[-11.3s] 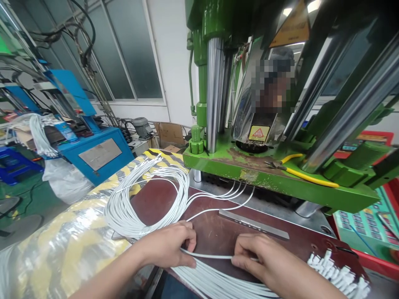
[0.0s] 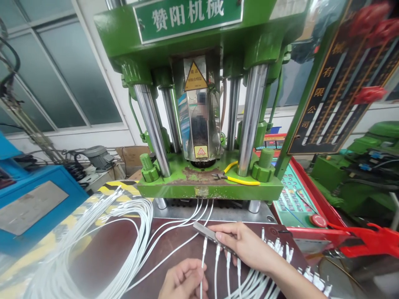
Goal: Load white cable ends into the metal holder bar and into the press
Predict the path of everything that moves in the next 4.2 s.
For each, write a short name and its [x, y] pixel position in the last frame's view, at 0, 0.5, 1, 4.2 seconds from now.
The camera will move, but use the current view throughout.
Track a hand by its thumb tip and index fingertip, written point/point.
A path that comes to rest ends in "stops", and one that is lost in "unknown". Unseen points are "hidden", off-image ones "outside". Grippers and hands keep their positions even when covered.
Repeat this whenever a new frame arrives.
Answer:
metal holder bar: [215, 238] [215, 239] [213, 240] [195, 272]
bunch of four white cables: [180, 226] [180, 226] [180, 226] [209, 265]
right hand: [216, 235]/[207, 229] [215, 236]/[206, 231] [215, 241]/[204, 233] [226, 218]/[220, 222]

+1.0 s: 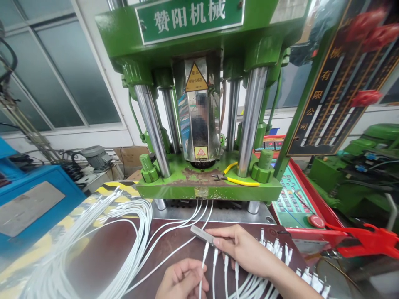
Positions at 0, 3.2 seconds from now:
metal holder bar: [213, 241] [195, 273]
bunch of four white cables: [178, 227] [208, 266]
right hand: [215, 242]/[204, 233] [225, 219]/[219, 223]

